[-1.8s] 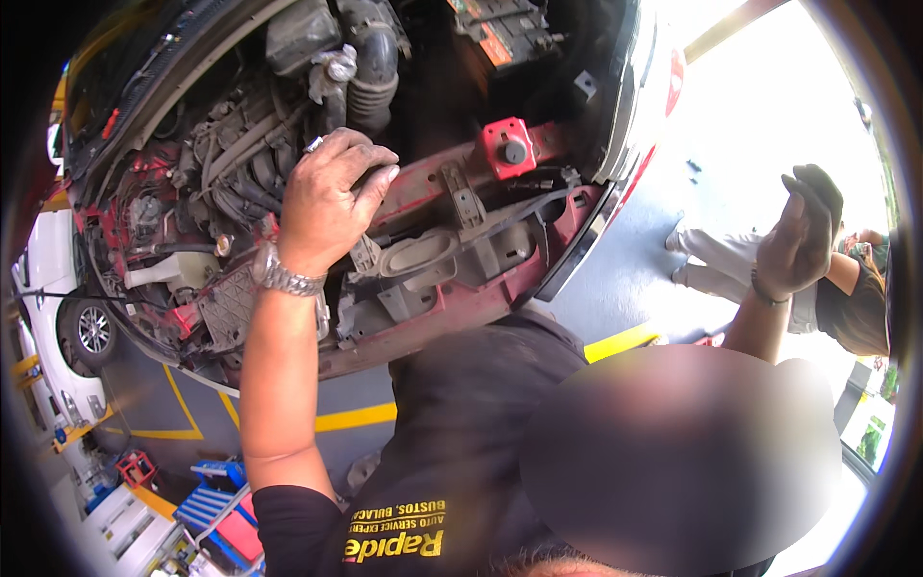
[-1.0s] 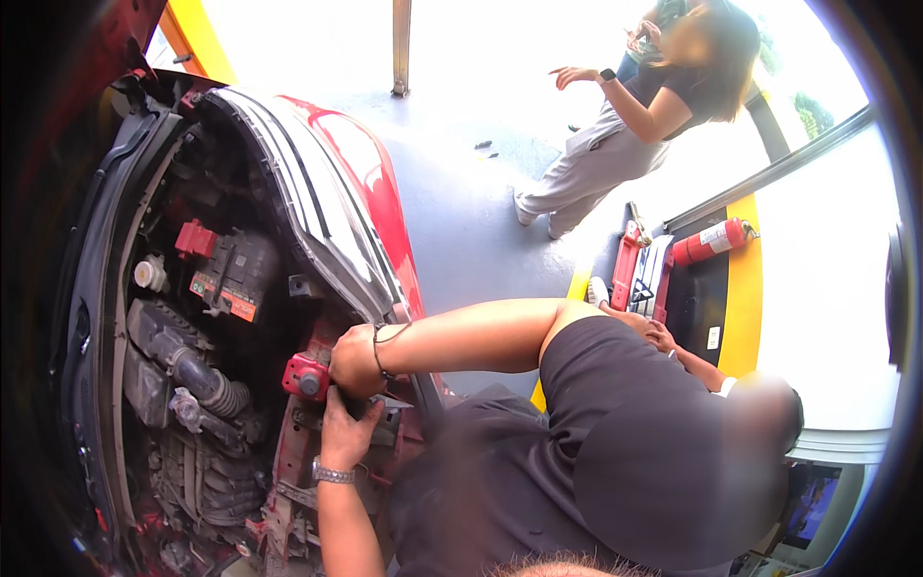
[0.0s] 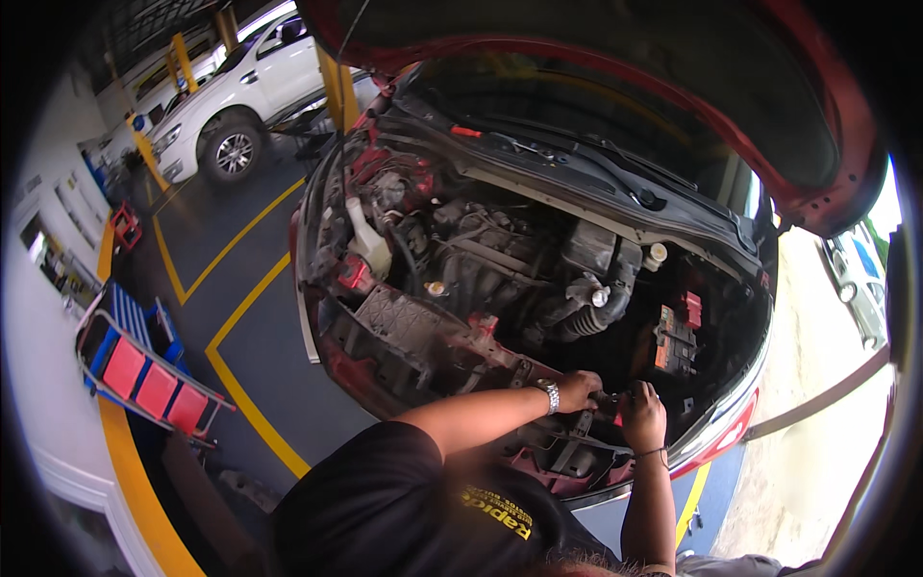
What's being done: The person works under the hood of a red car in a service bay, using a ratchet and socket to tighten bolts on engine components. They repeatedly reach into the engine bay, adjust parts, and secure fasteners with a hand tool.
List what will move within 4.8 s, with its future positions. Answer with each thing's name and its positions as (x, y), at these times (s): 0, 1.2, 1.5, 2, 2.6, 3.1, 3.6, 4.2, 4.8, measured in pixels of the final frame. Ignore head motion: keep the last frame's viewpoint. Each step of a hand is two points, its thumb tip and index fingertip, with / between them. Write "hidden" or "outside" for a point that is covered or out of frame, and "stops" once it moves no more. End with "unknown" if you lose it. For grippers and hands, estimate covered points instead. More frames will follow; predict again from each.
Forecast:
left hand: (593, 408)/(596, 393) (585, 398)/(589, 395) (587, 402)/(589, 393) (585, 400)/(589, 395) (584, 401)/(589, 395) (578, 401)/(586, 387) (574, 401)/(581, 385) (578, 397)/(582, 380) (582, 396)/(584, 382)
right hand: (626, 398)/(632, 390) (564, 450)/(578, 447) (566, 448)/(578, 446) (637, 443)/(644, 416) (606, 378)/(615, 374) (598, 402)/(602, 385) (587, 394)/(591, 386) (592, 393)/(599, 393) (587, 389)/(593, 382)

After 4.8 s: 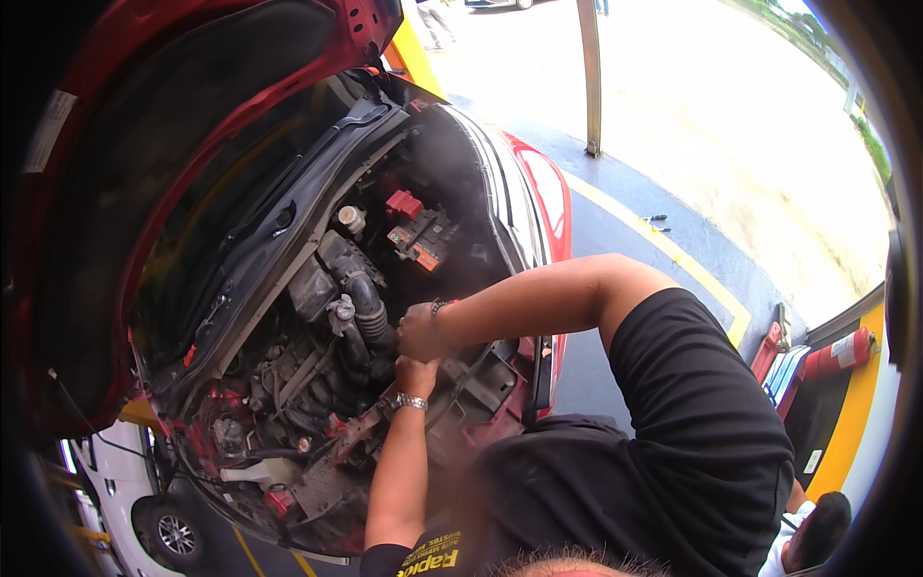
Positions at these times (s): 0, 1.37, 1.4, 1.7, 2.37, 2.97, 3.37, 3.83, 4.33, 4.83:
left hand: (439, 353)/(427, 346) (433, 353)/(427, 349) (433, 353)/(428, 348) (433, 351)/(424, 349) (430, 354)/(425, 351) (433, 363)/(429, 356) (430, 355)/(428, 350) (427, 357)/(423, 343) (435, 350)/(419, 337) (461, 362)/(449, 330)
right hand: (424, 354)/(421, 344) (418, 348)/(417, 339) (418, 348)/(418, 339) (423, 353)/(423, 343) (421, 352)/(415, 345) (416, 349)/(417, 342) (418, 351)/(416, 342) (410, 341)/(412, 339) (416, 359)/(417, 351) (456, 347)/(452, 338)

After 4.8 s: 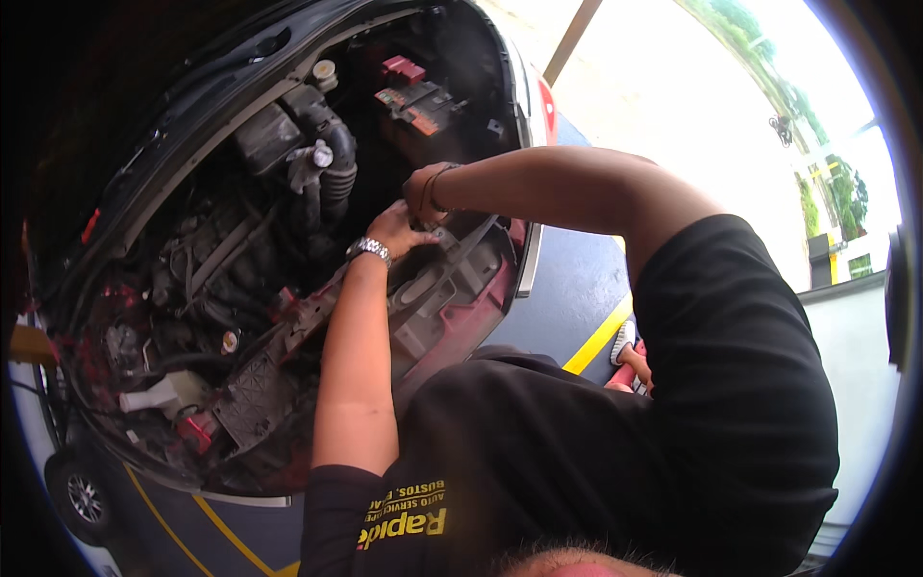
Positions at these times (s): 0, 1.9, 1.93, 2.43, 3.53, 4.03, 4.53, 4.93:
chrome socket wrench with extension: hidden (437, 215) (436, 214) (459, 172) (473, 182) (486, 215) (481, 223) (472, 204)
small metal bolt: hidden hidden hidden (419, 222) (424, 268) (429, 273) (426, 266) (407, 260)
left hand: (434, 240)/(422, 205) (440, 230)/(434, 212) (438, 229)/(433, 213) (420, 224)/(416, 213) (432, 278)/(418, 266) (432, 283)/(427, 274) (433, 272)/(417, 263) (413, 262)/(402, 254)
right hand: (439, 220)/(429, 211) (441, 209)/(427, 209) (441, 209)/(427, 208) (459, 178)/(457, 168) (483, 179)/(484, 170) (495, 204)/(491, 194) (496, 212)/(491, 200) (488, 231)/(474, 220)

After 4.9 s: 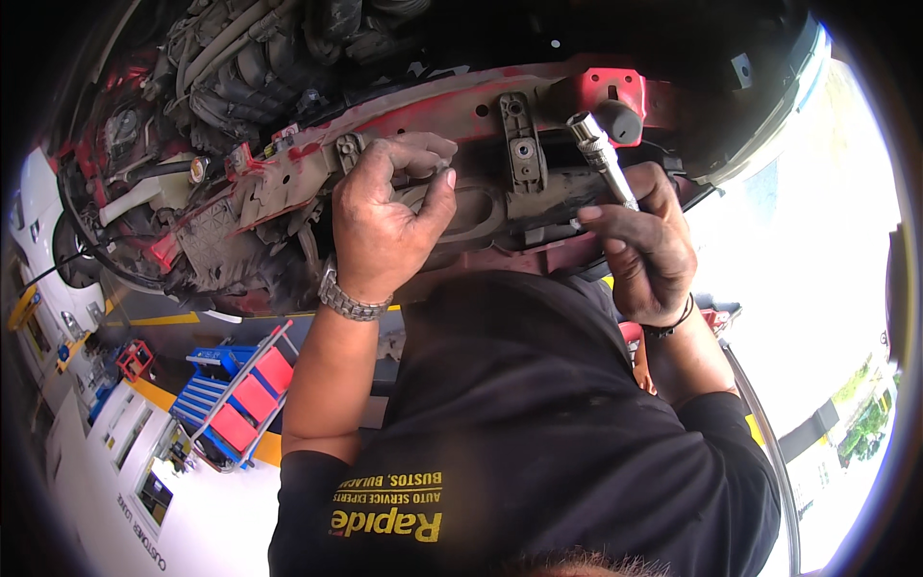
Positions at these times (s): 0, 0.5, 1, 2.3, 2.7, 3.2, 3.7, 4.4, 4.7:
chrome socket wrench with extension: (611, 170) (538, 175) (515, 160) (501, 193) (498, 197) (501, 190) (514, 185) (530, 156) (579, 111)
small metal bolt: (444, 167) hidden hidden (504, 112) (506, 116) hidden hidden hidden hidden
left hand: (454, 174)/(441, 155) (484, 85)/(482, 71) (482, 88)/(480, 69) (504, 128)/(503, 111) (504, 127)/(497, 109) (502, 127)/(504, 105) (508, 126)/(513, 106) (512, 114)/(514, 90) (521, 108)/(508, 63)
right hand: (596, 238)/(590, 206) (528, 243)/(528, 200) (517, 234)/(514, 186) (517, 232)/(517, 219) (515, 236)/(514, 223) (519, 238)/(515, 223) (525, 238)/(518, 214) (523, 236)/(526, 190) (589, 139)/(568, 92)

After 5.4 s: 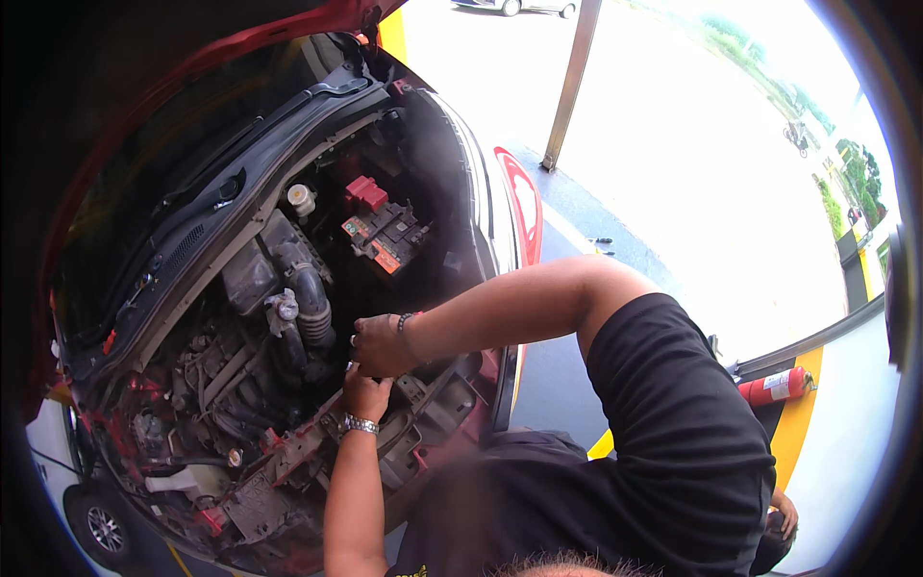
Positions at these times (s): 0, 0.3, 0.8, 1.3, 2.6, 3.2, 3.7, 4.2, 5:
left hand: (391, 374)/(378, 357) (389, 369)/(375, 356) (392, 361)/(371, 346) (401, 353)/(377, 338) (282, 539)/(258, 531) (292, 540)/(267, 530) stops
right hand: (384, 372)/(380, 362) (387, 367)/(384, 357) (377, 350)/(379, 342) (385, 349)/(381, 339) (424, 339)/(419, 336) (428, 336)/(428, 330) (436, 326)/(434, 320) (418, 342)/(422, 328) (430, 333)/(434, 322)

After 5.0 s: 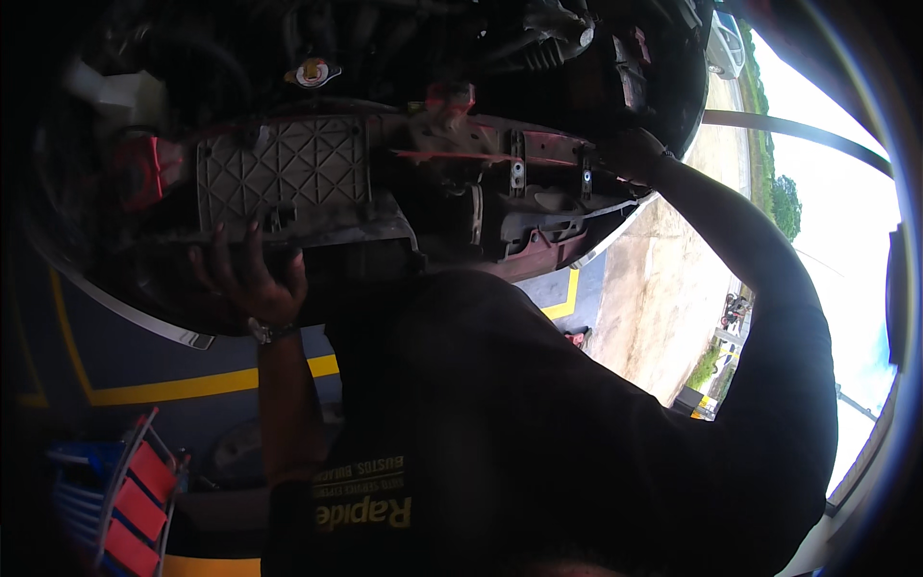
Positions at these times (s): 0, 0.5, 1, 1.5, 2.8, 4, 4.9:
left hand: (298, 252)/(253, 218) (295, 252)/(252, 218) (300, 249)/(252, 217) (300, 250)/(252, 218) (289, 250)/(247, 219) (294, 249)/(254, 219) (359, 38)/(348, 8)
right hand: (603, 161)/(605, 156) (598, 160)/(595, 153) (601, 161)/(604, 159) (600, 158)/(598, 154) (586, 160)/(591, 157) (592, 163)/(591, 161) (573, 160)/(579, 159)

